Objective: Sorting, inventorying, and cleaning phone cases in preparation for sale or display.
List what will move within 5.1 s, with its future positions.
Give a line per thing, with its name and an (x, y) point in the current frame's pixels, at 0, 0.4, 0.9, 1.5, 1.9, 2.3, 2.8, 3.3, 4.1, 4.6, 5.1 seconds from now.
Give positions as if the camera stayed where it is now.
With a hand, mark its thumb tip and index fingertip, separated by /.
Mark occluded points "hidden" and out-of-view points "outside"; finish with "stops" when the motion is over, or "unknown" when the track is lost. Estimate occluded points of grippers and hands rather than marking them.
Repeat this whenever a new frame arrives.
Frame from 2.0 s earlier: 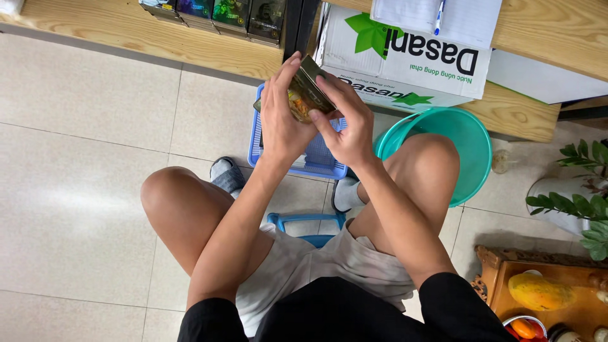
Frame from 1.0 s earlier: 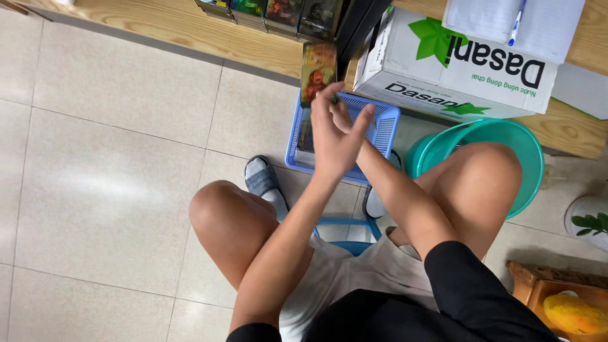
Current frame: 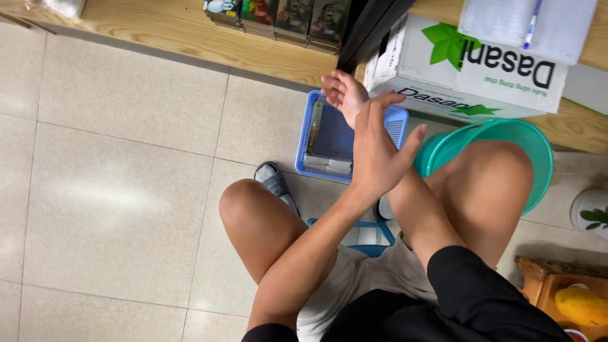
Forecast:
teal plastic bucket: (489, 163) (489, 163) (461, 144) (468, 166) (452, 180) stops
gray cleaning cloth: hidden hidden hidden (434, 175) (404, 176) (409, 171) (419, 165) (433, 165) (406, 161) (402, 166) (418, 160)
left hand: (421, 125)/(401, 99) (470, 114)/(464, 102) (458, 131)/(460, 122) (434, 163)/(431, 161) (396, 168)/(393, 171) (404, 171)/(396, 153) (408, 160)/(417, 159) (424, 142)/(433, 147) (391, 151)/(381, 153) (394, 164)/(382, 167) (401, 163)/(398, 166)
right hand: (345, 75)/(334, 72) (410, 131)/(404, 133) (404, 180)/(411, 172) (400, 182)/(400, 190) (414, 178)/(412, 174) (414, 175)/(411, 165) (435, 157)/(426, 163) (452, 146)/(456, 161) (410, 159)/(419, 152) (409, 155)/(413, 158) (437, 149)/(431, 160)

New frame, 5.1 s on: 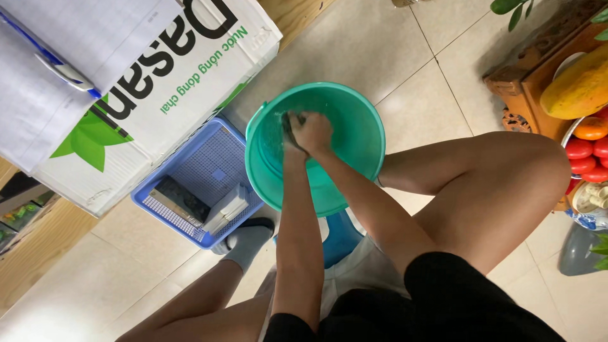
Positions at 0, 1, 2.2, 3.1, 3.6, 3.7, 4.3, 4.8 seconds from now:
gray cleaning cloth: (293, 131) (292, 145) (295, 122) (293, 153) (298, 137) (295, 136) (295, 135) (283, 144)
left hand: (287, 141)/(290, 142) (300, 149)/(290, 158) (299, 124)/(299, 126) (275, 149)/(272, 160) (265, 110)/(261, 125) (258, 110)/(255, 126) (267, 133)/(262, 147) (301, 151)/(267, 133)
right hand: (290, 114)/(300, 124) (298, 141)/(288, 128) (293, 97)/(300, 99) (289, 136)/(302, 129) (299, 111)/(301, 123) (292, 114)/(297, 125) (295, 137)/(289, 118) (290, 151)/(288, 149)

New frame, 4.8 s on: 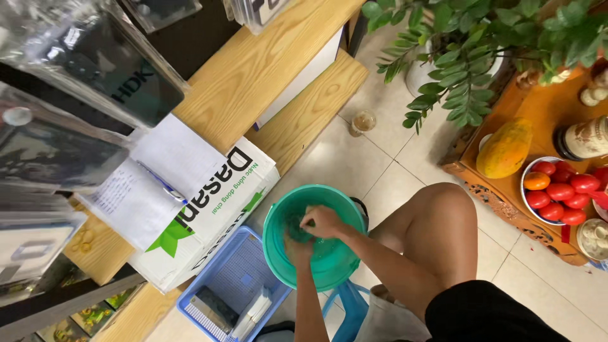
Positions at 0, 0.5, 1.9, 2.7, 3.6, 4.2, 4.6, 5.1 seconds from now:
gray cleaning cloth: (299, 228) (305, 230) (297, 235) (304, 233) (321, 248) (310, 230) (309, 232) (319, 239)
left hand: (316, 235)/(287, 226) (311, 226)/(304, 222) (283, 219)/(286, 227) (294, 220)/(295, 214) (328, 249)/(319, 228) (302, 225)/(300, 228) (308, 235)/(303, 236) (324, 241)/(315, 224)
right hand: (303, 227)/(302, 227) (310, 231)/(304, 223) (318, 218)/(310, 226) (309, 237)/(314, 242) (312, 253)/(321, 246) (309, 239)/(320, 241) (312, 235)/(318, 233) (310, 246)/(320, 242)

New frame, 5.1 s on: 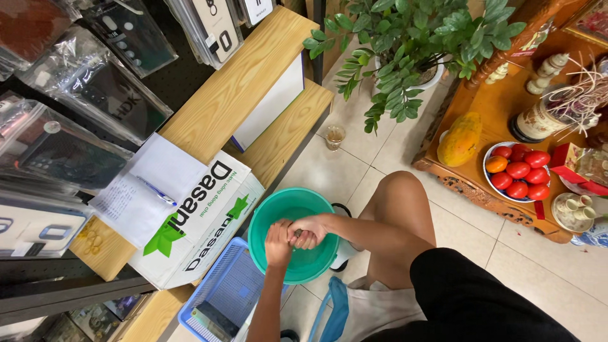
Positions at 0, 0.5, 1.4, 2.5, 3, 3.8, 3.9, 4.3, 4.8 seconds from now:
teal plastic bucket: (294, 236) (294, 236) (294, 236) (294, 231) (297, 203) (298, 192) stops
gray cleaning cloth: (295, 235) (291, 232) (292, 239) (297, 234) (305, 208) (302, 223) (303, 223) (306, 217) (285, 208)
left hand: (298, 234)/(291, 222) (286, 228)/(287, 232) (291, 244)/(292, 247) (315, 276)/(298, 263) (318, 244)/(303, 234) (219, 231)/(207, 247) (217, 226)/(208, 245) (247, 230)/(238, 233) (274, 222)/(264, 219)
right hand: (288, 242)/(296, 238) (291, 238)/(300, 239) (296, 241)/(289, 229) (295, 243)/(303, 228) (306, 210)/(307, 202) (306, 225)/(308, 218) (309, 227)/(310, 219) (308, 215)/(310, 209) (303, 196)/(302, 188)

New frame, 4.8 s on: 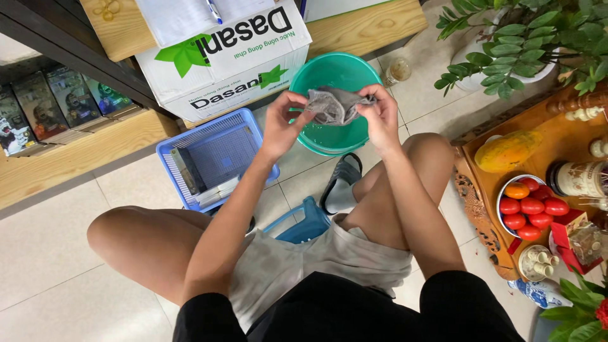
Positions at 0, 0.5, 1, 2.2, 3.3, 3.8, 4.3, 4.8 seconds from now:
gray cleaning cloth: (333, 105) (280, 122) (287, 121) (286, 125) (285, 111) (278, 113) (299, 135) (298, 132)
left hand: (316, 112)/(308, 102) (281, 119)/(270, 112) (273, 134)/(268, 123) (216, 128)/(240, 123) (221, 124)/(213, 106) (195, 108)/(220, 107) (262, 152)/(266, 151) (262, 146)/(265, 145)
right hand: (357, 105)/(361, 97) (282, 131)/(290, 113) (303, 116)/(303, 109) (362, 90)/(326, 89) (332, 91)/(330, 79) (346, 81)/(333, 83) (317, 93)/(320, 93) (338, 95)/(336, 97)

